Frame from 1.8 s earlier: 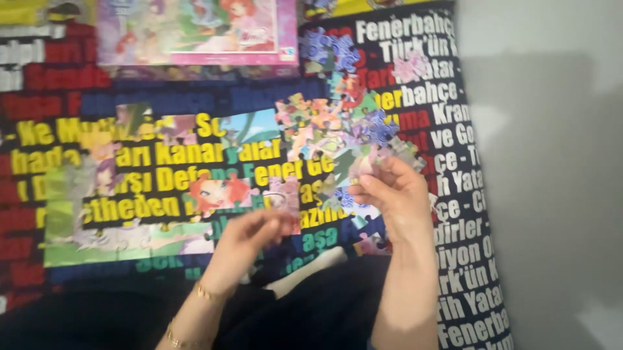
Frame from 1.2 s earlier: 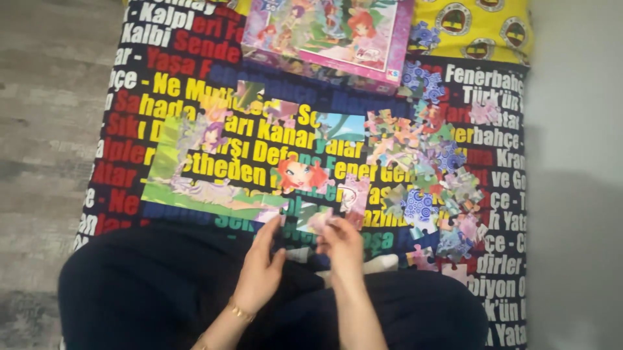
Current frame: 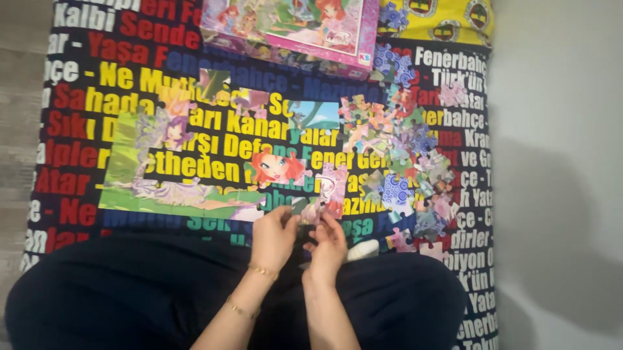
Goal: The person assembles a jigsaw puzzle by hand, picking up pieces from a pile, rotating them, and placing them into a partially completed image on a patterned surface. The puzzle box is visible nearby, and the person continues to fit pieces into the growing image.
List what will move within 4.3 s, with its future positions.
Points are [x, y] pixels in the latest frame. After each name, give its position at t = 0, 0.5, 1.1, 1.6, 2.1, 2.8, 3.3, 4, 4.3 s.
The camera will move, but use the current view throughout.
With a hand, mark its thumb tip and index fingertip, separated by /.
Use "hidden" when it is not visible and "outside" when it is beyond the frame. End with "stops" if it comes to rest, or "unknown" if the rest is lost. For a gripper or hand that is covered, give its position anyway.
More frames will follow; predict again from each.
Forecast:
left hand: [296, 217]/[296, 215] [298, 212]/[292, 200] [305, 222]/[299, 214] [304, 220]/[302, 213] [304, 224]/[304, 220] [298, 226]/[299, 218] stops

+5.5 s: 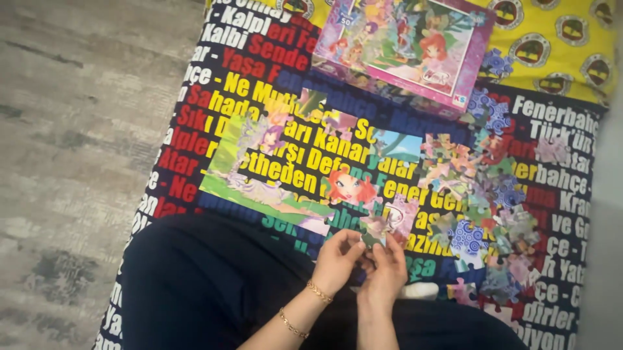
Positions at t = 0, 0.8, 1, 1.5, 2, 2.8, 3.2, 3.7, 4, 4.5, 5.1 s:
pink flower and dark green edge puzzle piece: [374, 230] [236, 93] [248, 93] [246, 87] [241, 78] [257, 76] [323, 158] [367, 138] [350, 120] [352, 116] [391, 130]
left hand: [363, 245]/[361, 242] [220, 98]/[236, 72] [241, 88]/[242, 76] [235, 72]/[238, 72] [240, 77]/[237, 74] [245, 86]/[247, 66] [302, 148]/[315, 155] [321, 132]/[323, 89] [321, 128]/[326, 91] [319, 129]/[325, 91] [346, 134]/[352, 114]
right hand: [375, 246]/[386, 234] [358, 241]/[357, 237] [355, 241]/[353, 236] [353, 238]/[352, 235] [353, 238]/[351, 235] [349, 239]/[347, 236] [348, 236]/[346, 221] [369, 142]/[372, 139] [361, 124]/[364, 120] [365, 121]/[368, 117] [404, 137]/[407, 132]

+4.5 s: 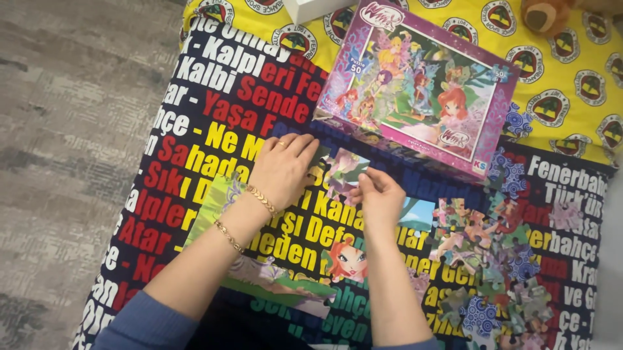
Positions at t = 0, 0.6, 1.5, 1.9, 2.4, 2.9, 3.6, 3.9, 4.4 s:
pink flower and dark green edge puzzle piece: [348, 169] [392, 189] [375, 192] stops
left hand: [309, 183]/[318, 141] [340, 191]/[348, 169] [341, 195]/[367, 173] [360, 219]/[373, 188] [374, 225]/[380, 187] [383, 235]/[391, 196] [425, 262]/[419, 221] [504, 228]/[514, 203] [561, 203]/[527, 205]
right hand: [362, 177]/[364, 170] [406, 199]/[409, 192] [388, 217]/[404, 184] [388, 224]/[405, 194] [395, 216]/[414, 188] [597, 270]/[605, 255] outside outside outside

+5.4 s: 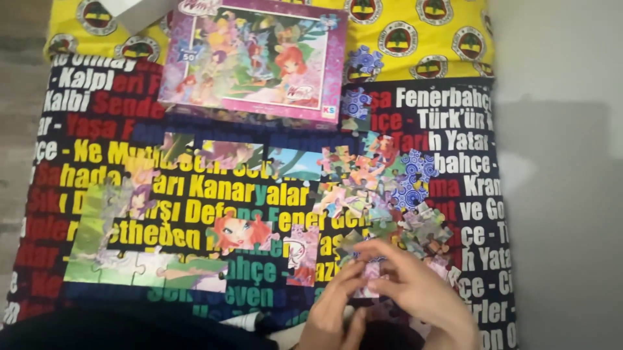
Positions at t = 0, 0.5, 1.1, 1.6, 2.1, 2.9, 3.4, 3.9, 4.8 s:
pale pink edge puzzle piece: [370, 275] [298, 228] [304, 212] stops
left hand: [362, 307]/[366, 280] [290, 240]/[292, 240] [294, 218]/[294, 214] [297, 219]/[294, 216] [325, 252]/[318, 215] [330, 250]/[314, 207] [337, 202]/[333, 166] [379, 247]/[378, 215] [397, 213]/[392, 190]
right hand: [365, 287]/[345, 256] [304, 237]/[300, 229] [338, 221]/[336, 197] [332, 227]/[319, 213] [331, 227]/[321, 214] [538, 278]/[547, 265] [534, 268]/[550, 262] [540, 272]/[552, 266] [531, 265]/[544, 262]

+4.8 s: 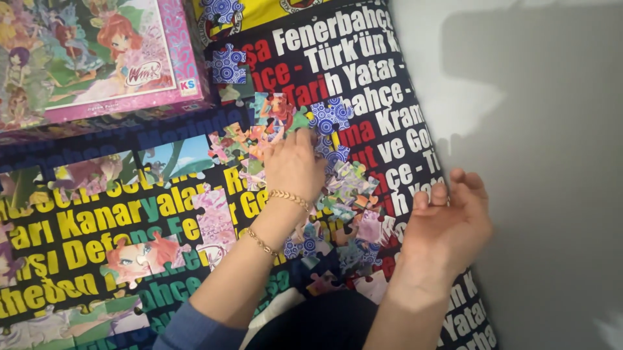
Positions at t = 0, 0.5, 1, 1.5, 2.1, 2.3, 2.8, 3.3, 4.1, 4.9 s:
green and red puzzle piece with blue patterned back: [331, 148] [323, 169] [357, 164] [350, 187] [350, 187] [350, 187] hidden hidden hidden hidden
red and teal puzzle piece: [272, 107] [272, 107] [272, 107] [266, 91] [259, 72] [252, 78] [322, 184] [355, 161] hidden hidden
dark green corner puzzle piece: [235, 92] [235, 92] [235, 92] [235, 92] [235, 92] [235, 92] [235, 92] [235, 92] [310, 103] [385, 135]
face-down puzzle piece with blue circles: [229, 65] [229, 65] [229, 65] [229, 65] [229, 65] [229, 65] [229, 65] [229, 65] [285, 76] [314, 131]
left hand: [326, 168]/[313, 144] [307, 184]/[313, 192] [269, 175]/[268, 168] [310, 148]/[283, 91] [270, 75]/[275, 81] [264, 90]/[270, 86] [325, 207]/[315, 141] [312, 138]/[298, 133] [286, 79]/[285, 70] [234, 167]/[260, 148]
right hand: [459, 188]/[472, 182] [368, 164]/[352, 156] [372, 175]/[385, 158] [366, 184]/[381, 162] [367, 170]/[373, 159] [349, 173]/[351, 157] [338, 184]/[335, 162] [361, 165]/[385, 138] [343, 155]/[345, 136] [377, 152]/[382, 146]

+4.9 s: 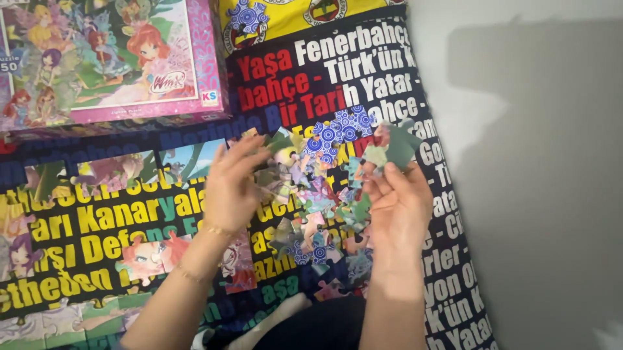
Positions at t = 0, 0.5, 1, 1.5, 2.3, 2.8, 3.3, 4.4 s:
dark green corner puzzle piece: [393, 148] [376, 160] [236, 218] [150, 313] [78, 330] outside outside outside
left hand: [245, 172]/[271, 155] [168, 258]/[181, 245] [165, 309]/[173, 289] [141, 324]/[148, 308] [80, 319]/[90, 311] outside outside outside
right hand: [385, 164]/[390, 158] [365, 174]/[378, 157] [254, 232]/[254, 214] [181, 313]/[177, 294] [174, 300]/[170, 289] [172, 301]/[167, 297] stops

